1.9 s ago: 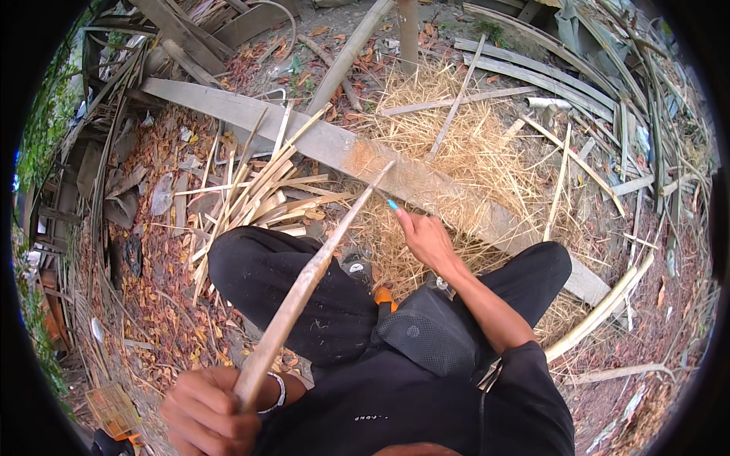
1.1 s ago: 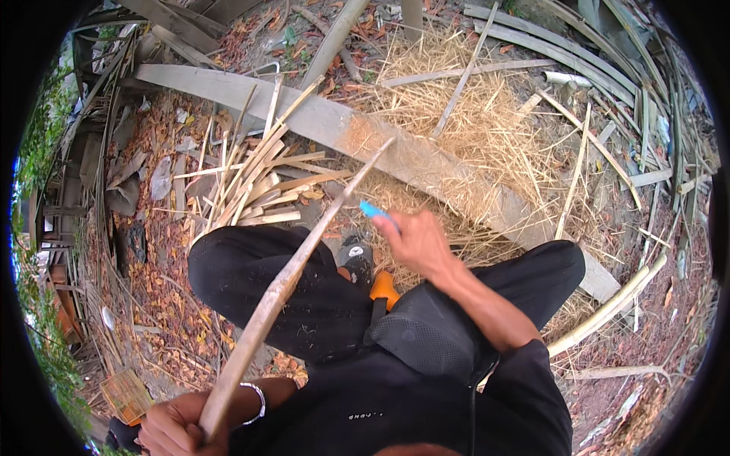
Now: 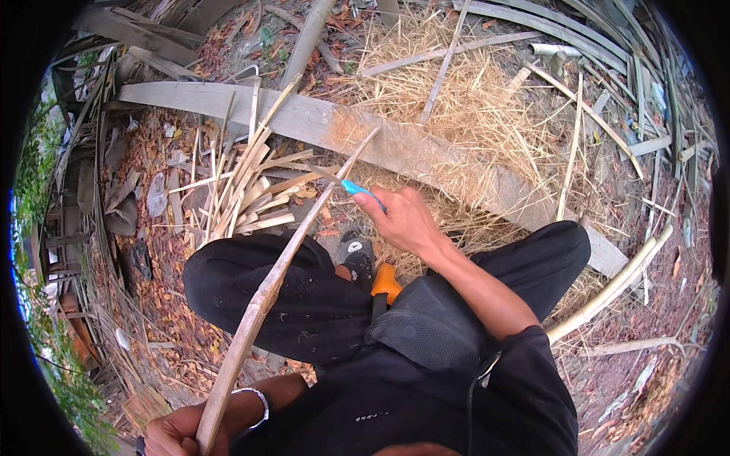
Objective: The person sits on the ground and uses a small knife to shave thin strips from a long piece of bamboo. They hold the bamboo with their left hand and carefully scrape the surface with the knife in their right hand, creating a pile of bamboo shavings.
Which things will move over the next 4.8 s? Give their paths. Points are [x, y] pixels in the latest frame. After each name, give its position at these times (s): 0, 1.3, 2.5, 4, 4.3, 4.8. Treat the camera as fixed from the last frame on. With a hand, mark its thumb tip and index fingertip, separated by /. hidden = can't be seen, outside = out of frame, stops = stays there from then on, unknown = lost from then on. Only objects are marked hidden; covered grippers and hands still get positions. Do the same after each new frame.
long bamboo strip: [277, 274] [275, 263] [258, 298] [267, 283] [266, 274] [258, 269]
small knife with blue handle: [350, 187] [380, 153] [421, 175] [373, 178] [387, 157] [400, 149]
left hand: outside outside outside outside outside outside/[161, 449]
right hand: [360, 194]/[377, 213] [385, 157]/[407, 185] [416, 169]/[436, 185] [377, 187]/[400, 210] [388, 161]/[412, 184] [399, 149]/[416, 173]

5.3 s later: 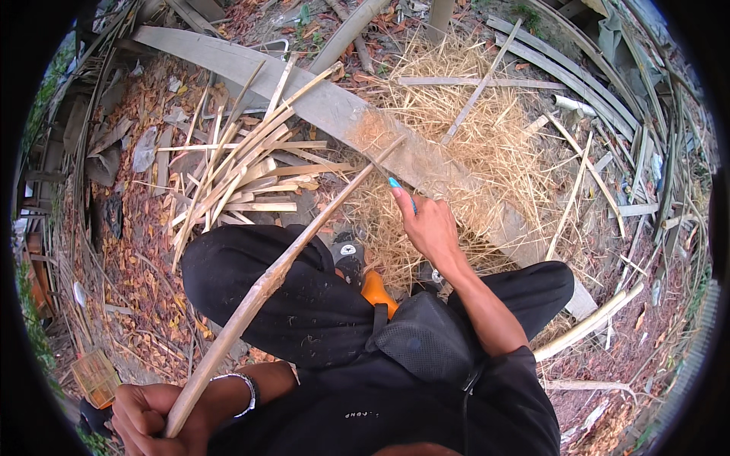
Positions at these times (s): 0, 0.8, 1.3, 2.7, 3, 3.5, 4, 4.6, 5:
long bamboo strip: [277, 274] [291, 273] [303, 273] [409, 449] outside outside outside [144, 432] [222, 309]
small knife with blue handle: [394, 182] [396, 167] [423, 157] [486, 141] [486, 157] [471, 156] [456, 159] [432, 166] [377, 211]
right hand: [398, 192]/[413, 214] [401, 173]/[413, 197] [426, 153]/[441, 175] [498, 160]/[488, 185] [495, 172]/[484, 198] [481, 166]/[479, 202] [464, 170]/[456, 184] [440, 190]/[427, 198] [392, 227]/[400, 241]

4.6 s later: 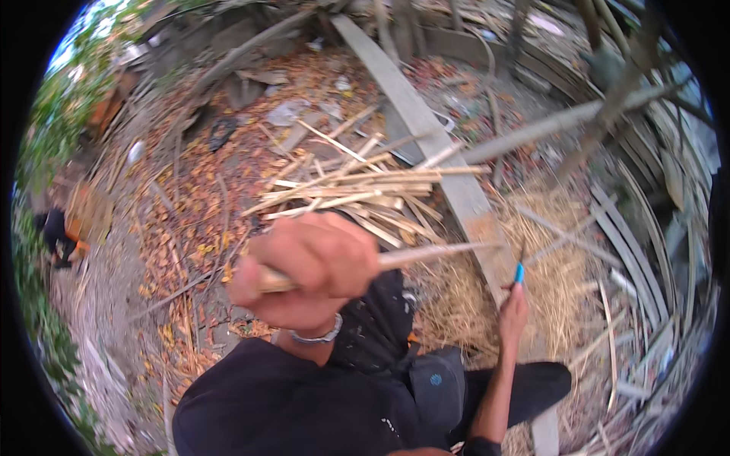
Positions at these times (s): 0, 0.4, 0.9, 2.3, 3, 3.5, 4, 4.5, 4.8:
long bamboo strip: [394, 260] [442, 249] [438, 267] [414, 253] [435, 258] [434, 246] [416, 233] [407, 233] [411, 255]
small knife with blue handle: [520, 271] [485, 274] [497, 270] [483, 266] [494, 261] [497, 259] [496, 253] [512, 262] [453, 271]
left hand: [239, 261]/[304, 297] [236, 238]/[283, 278] [222, 342]/[254, 346] [197, 241]/[235, 295] [265, 298]/[280, 310] [233, 265]/[266, 278] [205, 229]/[240, 239] [232, 181]/[248, 233] [212, 248]/[240, 296]
right hand: [517, 288]/[504, 291] [490, 287]/[484, 302] [499, 282]/[494, 303] [483, 274]/[475, 303] [495, 268]/[483, 297] [498, 266]/[486, 295] [504, 262]/[490, 288] [513, 264]/[502, 292] [461, 278]/[450, 290]

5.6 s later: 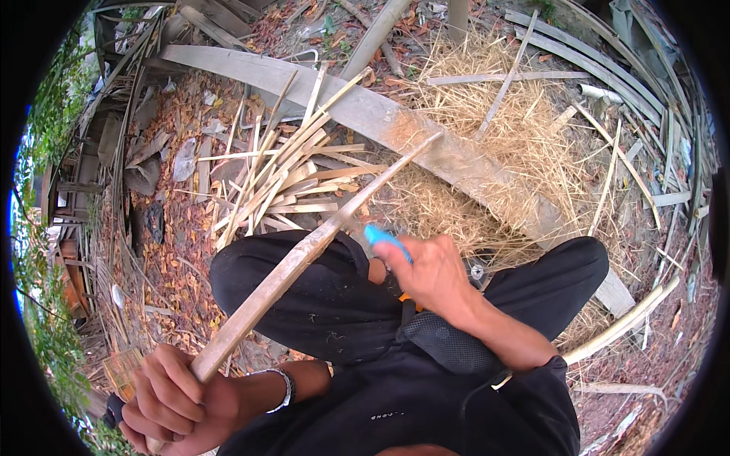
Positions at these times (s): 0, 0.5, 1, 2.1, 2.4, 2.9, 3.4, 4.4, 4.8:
long bamboo strip: [297, 261] [320, 247] [315, 235] [301, 233] [299, 250] [313, 236] [305, 255] [298, 265] [299, 264]
small knife with blue handle: [373, 234] [398, 199] [421, 159] [412, 177] [425, 169] [411, 169] [473, 186] [429, 169] [437, 180]
left hand: [125, 425]/[176, 437] [142, 451]/[186, 449] outside/[173, 441] [123, 399]/[157, 398] [130, 410]/[173, 417] [143, 440]/[169, 418] [143, 416]/[179, 409] [148, 422]/[183, 414] [140, 421]/[177, 414]
right hand: [384, 242]/[401, 258] [415, 202]/[434, 233] [429, 167]/[447, 202] [422, 186]/[439, 220] [421, 183]/[438, 225] [417, 174]/[440, 206] [465, 180]/[476, 206] [443, 189]/[450, 194] [438, 193]/[445, 197]

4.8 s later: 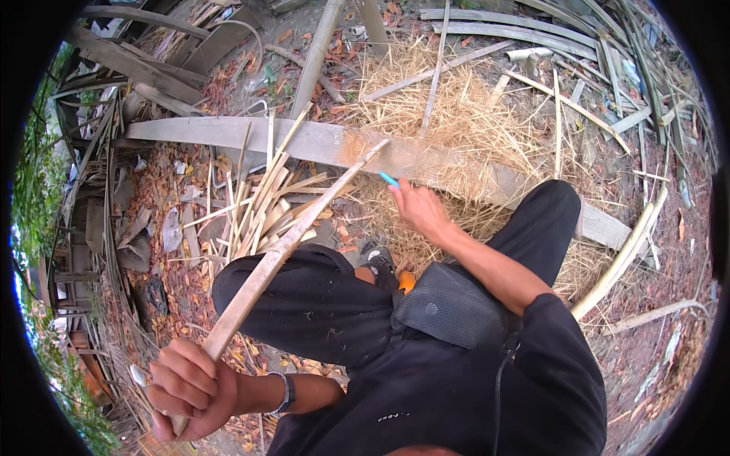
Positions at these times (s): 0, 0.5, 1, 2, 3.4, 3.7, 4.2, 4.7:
long bamboo strip: [271, 261] [270, 254] [268, 252] [265, 250] [285, 247] [289, 243] stops
small knife with blue handle: [387, 179] [365, 193] [385, 168] [393, 150] [359, 179] [366, 164] [390, 157] [386, 159]
left hand: [156, 417]/[193, 414] [148, 401]/[180, 405] unknown
right hand: [390, 190]/[400, 193] [377, 199]/[390, 198] [387, 181]/[400, 183] [396, 158]/[409, 165] [373, 192]/[386, 192] [379, 177]/[391, 178] [393, 169]/[404, 171] [396, 167]/[407, 170]

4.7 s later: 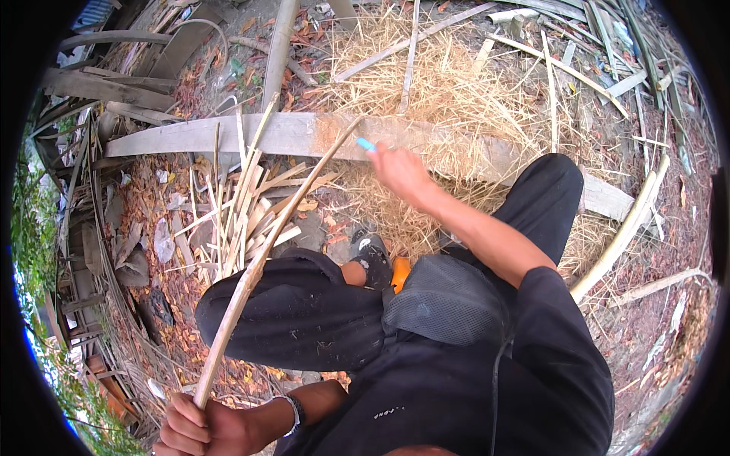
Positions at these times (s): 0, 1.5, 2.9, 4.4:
long bamboo strip: [258, 261] [264, 292] [253, 293] [254, 292]
small knife with blue handle: [364, 144] [317, 228] [341, 205] [385, 168]
right hand: [376, 152]/[389, 153] [338, 222]/[359, 226] [355, 225]/[371, 225] [384, 189]/[402, 197]

